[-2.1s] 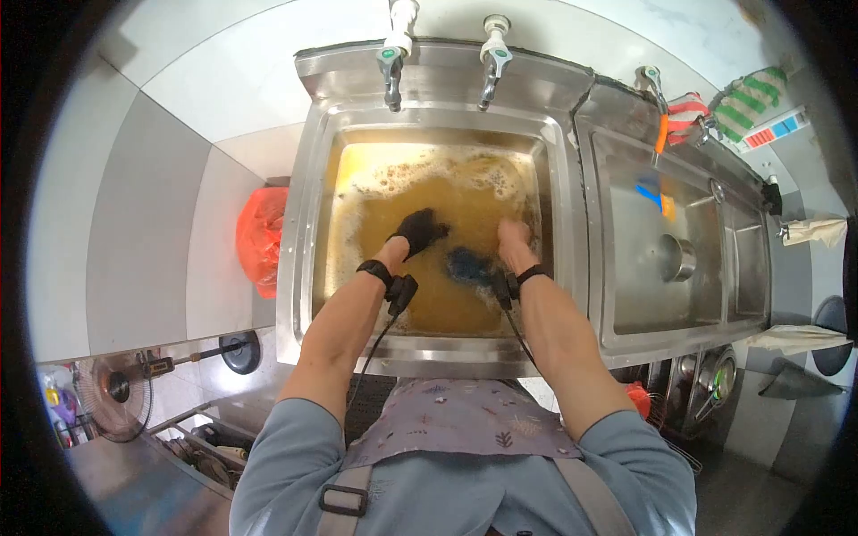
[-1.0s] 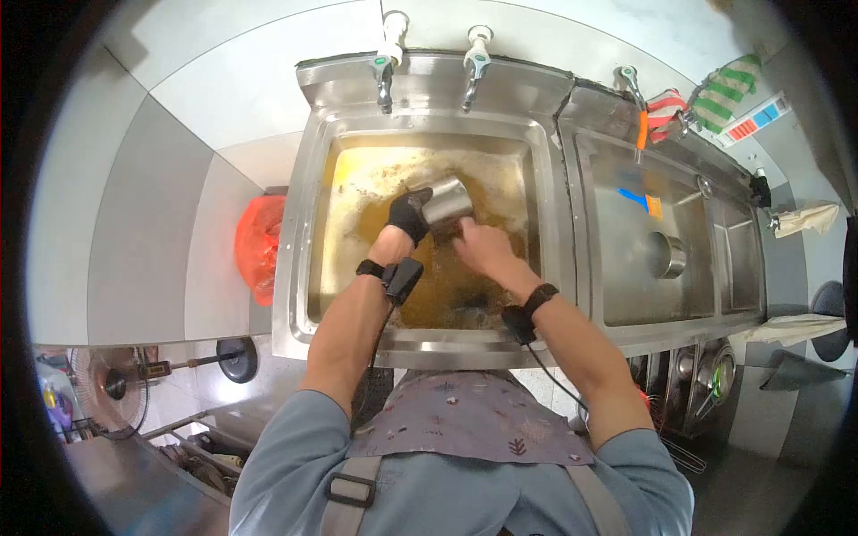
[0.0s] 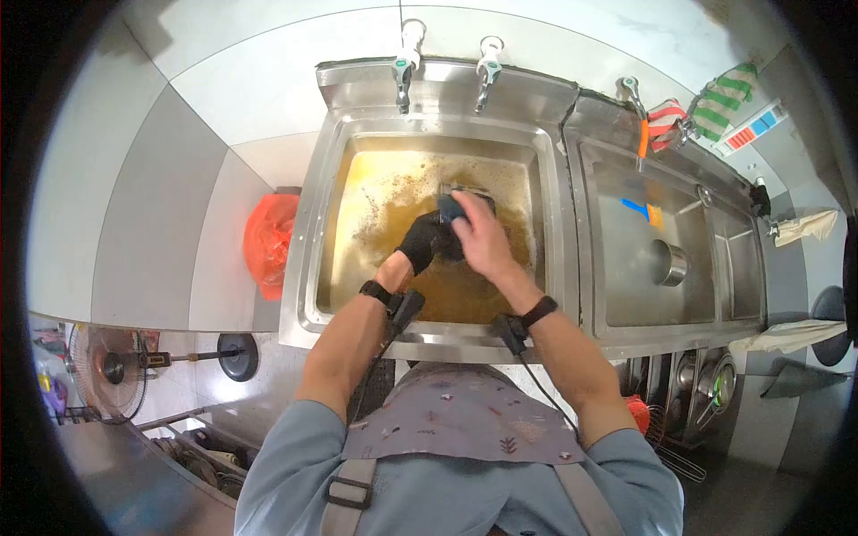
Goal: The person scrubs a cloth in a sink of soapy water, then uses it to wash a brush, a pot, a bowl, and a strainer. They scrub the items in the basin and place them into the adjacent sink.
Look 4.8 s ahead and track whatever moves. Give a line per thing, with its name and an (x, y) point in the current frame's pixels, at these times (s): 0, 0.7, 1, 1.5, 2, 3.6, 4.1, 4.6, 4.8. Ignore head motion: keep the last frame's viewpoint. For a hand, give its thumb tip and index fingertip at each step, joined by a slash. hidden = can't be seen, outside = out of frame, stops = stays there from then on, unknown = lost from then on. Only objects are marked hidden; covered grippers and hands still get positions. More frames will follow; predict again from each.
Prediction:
small stainless steel pot: (464, 204) (446, 219) (447, 213) (439, 206) (454, 217) (458, 188) (458, 254) (458, 228) (472, 235)
dark blue scrubbing cloth: (452, 214) (471, 221) (475, 226) (461, 211) (482, 230) (473, 245) (476, 225) (493, 222) (498, 229)
left hand: (452, 224)/(458, 220) (447, 228)/(452, 219) (438, 210)/(444, 204) (439, 212)/(446, 203) (452, 218)/(457, 207) (437, 188)/(439, 175) (448, 185)/(447, 202) (451, 221)/(448, 198) (441, 253)/(457, 224)
right hand: (459, 219)/(460, 193) (472, 178)/(469, 178) (487, 183)/(482, 188) (472, 199)/(485, 182) (481, 175)/(468, 184) (496, 205)/(498, 190) (467, 207)/(469, 215) (487, 193)/(484, 199) (495, 205)/(495, 209)

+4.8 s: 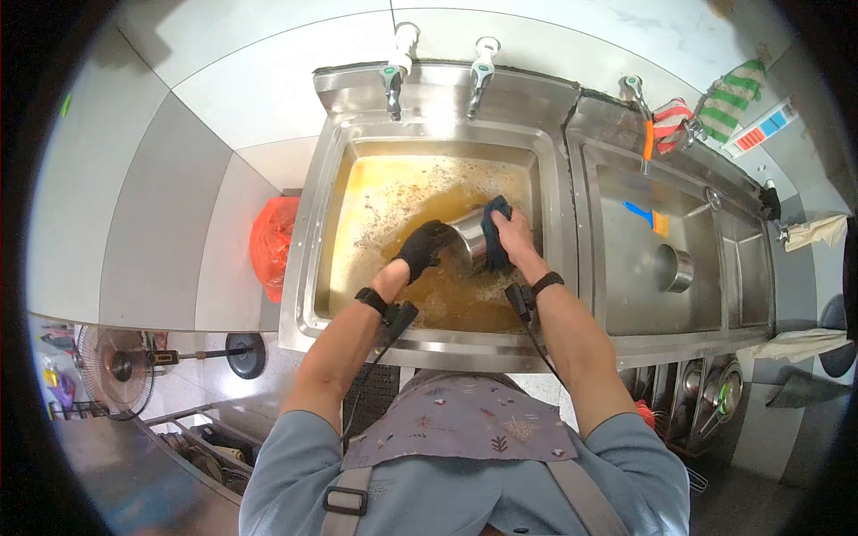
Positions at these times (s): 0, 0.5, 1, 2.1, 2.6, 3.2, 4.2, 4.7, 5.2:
small stainless steel pot: (469, 241) (455, 260) (453, 236) (457, 244) (463, 253) (476, 244) (477, 243) (480, 248) (485, 252)
dark blue scrubbing cloth: (496, 234) (474, 244) (445, 265) (459, 268) (490, 249) (461, 274) (466, 273) (471, 278) (466, 273)
left hand: (439, 258)/(455, 230) (445, 274)/(460, 244) (446, 271)/(445, 263) (447, 248)/(450, 243) (448, 270)/(449, 267) (453, 245)/(453, 229) (453, 237)/(459, 232) (454, 241)/(465, 236) (460, 247)/(465, 244)
right hand: (493, 211)/(493, 215) (448, 247)/(457, 235) (441, 264)/(449, 249) (470, 274)/(461, 255) (467, 270)/(460, 262) (456, 250)/(452, 242) (463, 251)/(458, 248) (473, 275)/(460, 269) (468, 264)/(473, 260)

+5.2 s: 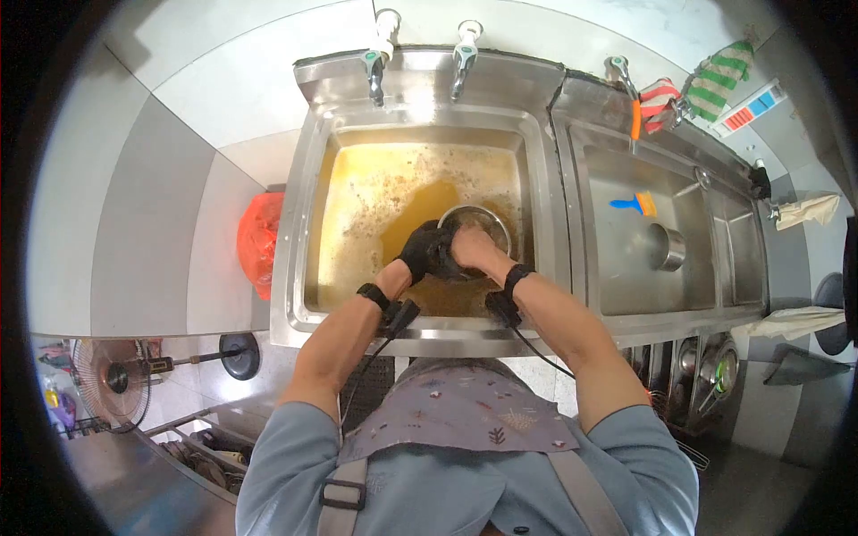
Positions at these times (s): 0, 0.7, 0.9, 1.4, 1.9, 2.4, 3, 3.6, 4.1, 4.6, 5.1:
dark blue scrubbing cloth: (456, 259) (453, 259) (456, 259) (463, 258) (468, 230) (461, 226) (460, 222) (441, 235) (457, 245) (464, 228) (469, 238)
left hand: (448, 232)/(454, 230) (445, 232)/(450, 226) (448, 232)/(452, 228) (451, 258)/(450, 236) (455, 258)/(455, 235) (451, 247)/(453, 230) (456, 227)/(461, 212) (458, 264)/(455, 221) (466, 266)/(462, 230) (451, 206)/(471, 214) (464, 270)/(468, 240)
right hand: (457, 249)/(462, 245) (464, 258)/(464, 256) (467, 256)/(460, 245) (467, 256)/(452, 251) (459, 240)/(456, 236) (468, 253)/(469, 247) (466, 227)/(466, 211) (446, 242)/(448, 236) (458, 243)/(465, 235) (472, 206)/(457, 208) (464, 251)/(467, 253)

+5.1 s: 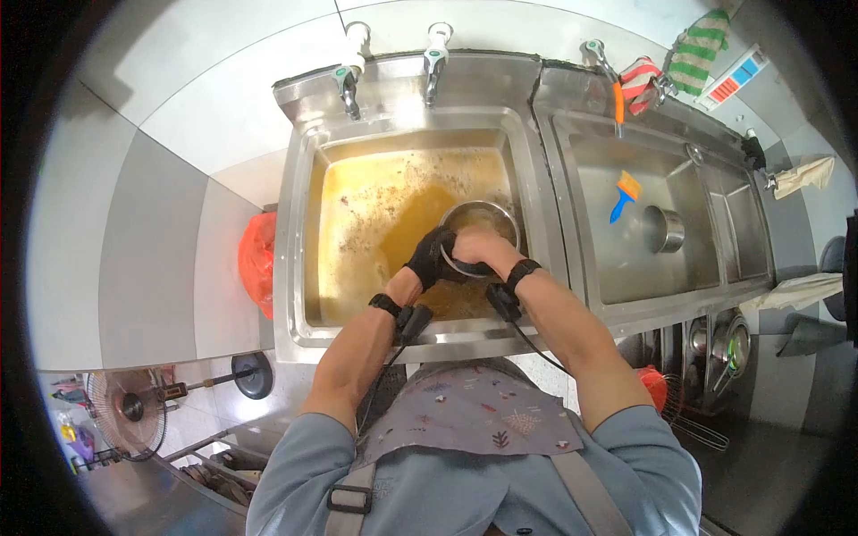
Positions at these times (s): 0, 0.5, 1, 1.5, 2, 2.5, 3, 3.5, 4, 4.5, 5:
small stainless steel pot: (479, 234) (471, 235) (449, 261) (394, 217) (400, 196) (400, 188) (434, 193) (467, 194) (557, 187) (472, 188) (412, 206)
dark blue scrubbing cloth: (463, 240) (469, 250) (475, 261) (484, 241) (484, 248) (484, 254) stops
left hand: (460, 272)/(461, 242) (450, 251)/(450, 235) (433, 273)/(436, 261) (384, 244)/(378, 222) (379, 234)/(368, 198) (360, 212)/(346, 182) (389, 209)/(385, 195) (425, 221)/(420, 204) (515, 230)/(506, 205) (461, 227)/(452, 236) (445, 246)/(450, 226)
right hand: (457, 254)/(462, 254) (451, 252)/(452, 251) (447, 245)/(450, 245) (456, 211)/(464, 206) (433, 208)/(440, 195) (445, 202)/(446, 155) (460, 221)/(453, 212) (495, 221)/(487, 209) (584, 217)/(579, 201) (516, 198)/(521, 183) (463, 221)/(461, 202)

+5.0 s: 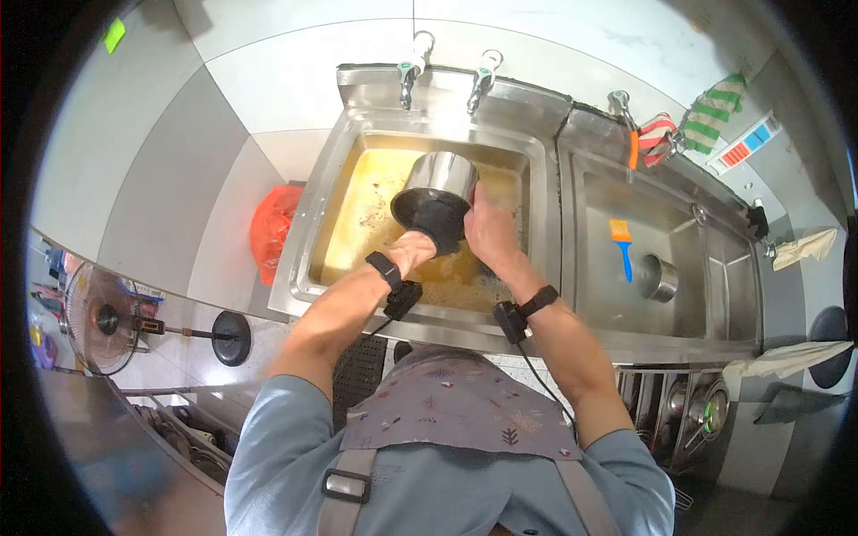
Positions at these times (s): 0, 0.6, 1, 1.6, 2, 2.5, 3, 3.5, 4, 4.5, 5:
small stainless steel pot: (437, 188) (459, 185) (446, 193) (451, 200) (436, 164) (439, 187) (453, 188) (558, 178) (638, 267) (619, 236) (619, 236)
left hand: (456, 233)/(464, 218) (472, 263)/(481, 239) (425, 280)/(428, 267) (414, 263)/(407, 248) (413, 197)/(409, 192) (413, 190)/(411, 186) (437, 209)/(431, 197) (455, 242)/(450, 227) (399, 227)/(391, 212) (383, 219)/(373, 212) (360, 243)/(359, 237)
right hand: (477, 210)/(479, 194) (497, 203)/(504, 181) (483, 205)/(491, 185) (489, 212)/(495, 187) (486, 185)/(490, 152) (480, 204)/(478, 194) (484, 211)/(474, 205) (575, 208)/(584, 192) (639, 279)/(650, 274) (533, 200)/(537, 204) (456, 267)/(460, 264)

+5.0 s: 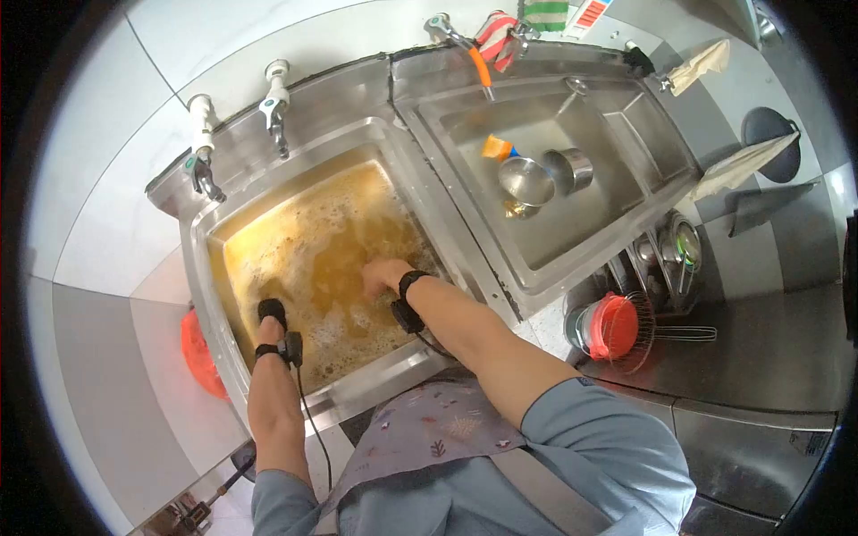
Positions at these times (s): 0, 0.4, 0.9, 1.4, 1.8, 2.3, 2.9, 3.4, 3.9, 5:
dark blue scrubbing cloth: (393, 286) (386, 299) (364, 256) (362, 296) (336, 308) (342, 294) (342, 291) (343, 291) (348, 294) (338, 298)
wide round metal bowl: hidden (334, 278) (315, 259) (316, 261) (310, 282) hidden hidden hidden hidden hidden
wooden-handled basting brush: hidden hidden (275, 247) (275, 247) (284, 275) (298, 274) (296, 294) (300, 289) (292, 306) (277, 297)
left hand: (281, 322)/(277, 316) (300, 307)/(303, 290) (309, 289)/(305, 276) (308, 288)/(304, 276) (302, 297)/(291, 284) (327, 286)/(328, 282) (321, 265)/(316, 261) (314, 268)/(310, 271) (326, 266)/(316, 259) (298, 257)/(301, 252)
right hand: (375, 297)/(377, 288) (373, 296)/(373, 284) (358, 222)/(363, 217) (325, 280)/(339, 241) (316, 289)/(331, 277) (340, 271)/(347, 268) (338, 273)/(354, 268) (347, 264)/(358, 256) (351, 273)/(354, 263) (342, 274)/(349, 266)

